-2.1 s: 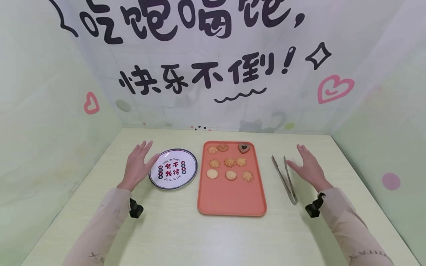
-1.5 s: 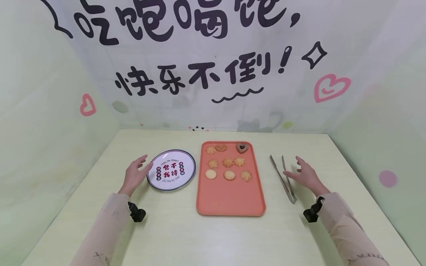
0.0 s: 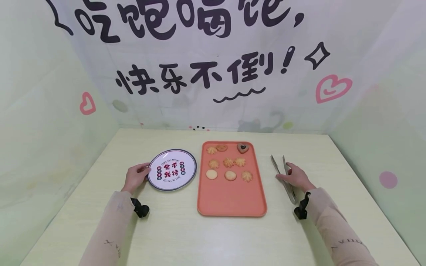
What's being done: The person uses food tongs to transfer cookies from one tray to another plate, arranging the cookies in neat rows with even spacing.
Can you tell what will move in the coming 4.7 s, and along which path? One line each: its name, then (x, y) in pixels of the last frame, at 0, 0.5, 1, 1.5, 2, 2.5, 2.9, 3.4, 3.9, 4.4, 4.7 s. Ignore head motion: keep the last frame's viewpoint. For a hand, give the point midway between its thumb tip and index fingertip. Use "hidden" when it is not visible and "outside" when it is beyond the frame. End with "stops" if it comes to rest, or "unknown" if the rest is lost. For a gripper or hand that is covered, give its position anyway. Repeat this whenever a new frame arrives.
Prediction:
metal food tongs: (286, 181) (287, 180) (287, 173) (282, 165) (276, 161) (272, 158) (267, 158) (262, 156) (260, 157) stops
right hand: (284, 171) (284, 171) (284, 166) (280, 162) (275, 159) (269, 156) (262, 157) (259, 154) (257, 155) (254, 156) (253, 156)

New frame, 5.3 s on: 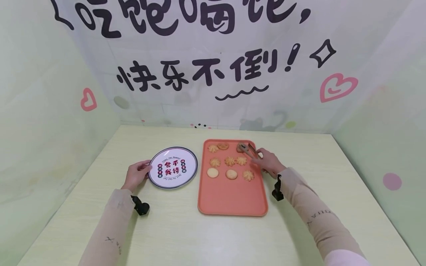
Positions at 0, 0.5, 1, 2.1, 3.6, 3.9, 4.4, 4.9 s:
metal food tongs: (260, 159) (258, 160) (259, 160) (254, 156) (255, 151) (247, 148) (221, 148) (198, 152)
heart cookie with dark center: (242, 147) (239, 150) (238, 150) (235, 150) (234, 143) (225, 140) (198, 141) (177, 148)
right hand: (254, 156) (254, 157) (253, 159) (249, 157) (250, 152) (242, 148) (216, 149) (194, 154)

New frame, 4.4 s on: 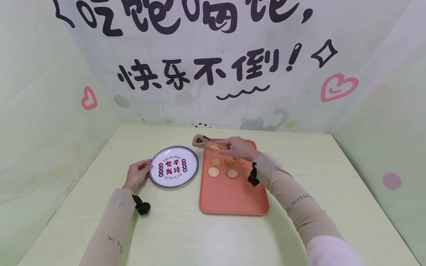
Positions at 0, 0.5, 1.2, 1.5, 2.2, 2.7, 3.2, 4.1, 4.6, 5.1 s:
metal food tongs: (222, 147) (199, 151) (188, 156) (187, 156) (186, 156) (188, 157) (190, 157) (202, 149) (226, 138) (243, 145)
heart cookie with dark center: (199, 140) (178, 147) (167, 154) stops
right hand: (217, 148) (195, 153) (182, 158) (181, 159) (181, 159) (182, 160) (185, 159) (196, 150) (220, 139) (238, 145)

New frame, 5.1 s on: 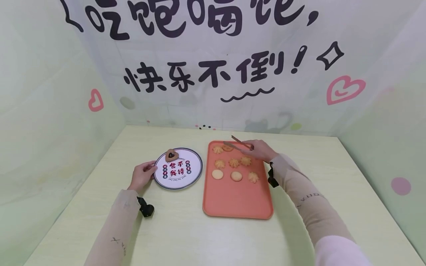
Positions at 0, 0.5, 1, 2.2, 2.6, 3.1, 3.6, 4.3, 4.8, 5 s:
metal food tongs: (248, 147) (247, 150) (246, 150) (248, 152) (250, 151) (242, 146) (219, 152) (204, 160) stops
golden pretzel-shaped cookie: (228, 148) (228, 148) (228, 148) (228, 148) (228, 148) (220, 140) (196, 148) (185, 159) stops
right hand: (242, 147) (242, 151) (242, 151) (244, 154) (245, 154) (238, 147) (214, 157) (202, 164) stops

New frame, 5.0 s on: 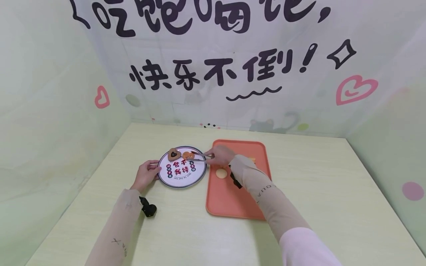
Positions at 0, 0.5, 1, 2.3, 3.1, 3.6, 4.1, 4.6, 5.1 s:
metal food tongs: (207, 157) (207, 156) (224, 143) (240, 152) (242, 151) (239, 145) (226, 149) (218, 159) (218, 160)
golden flower-shaped cookie: hidden hidden hidden (222, 148) (224, 147) (220, 139) (206, 146) (199, 157) (198, 158)
right hand: (205, 160) (204, 158) (218, 145) (234, 153) (237, 152) (234, 146) (221, 154) (214, 162) (213, 162)

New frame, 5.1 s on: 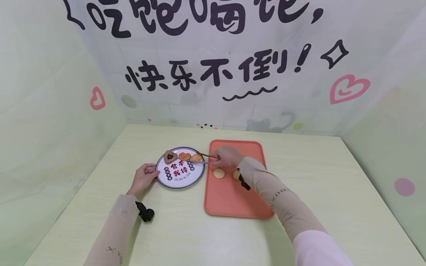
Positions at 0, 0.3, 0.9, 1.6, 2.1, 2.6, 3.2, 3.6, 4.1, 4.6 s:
metal food tongs: (215, 160) (215, 160) (215, 160) (231, 144) (255, 147) (268, 162) (269, 167) stops
right hand: (210, 162) (210, 162) (211, 162) (226, 145) (248, 147) (263, 162) (265, 168) stops

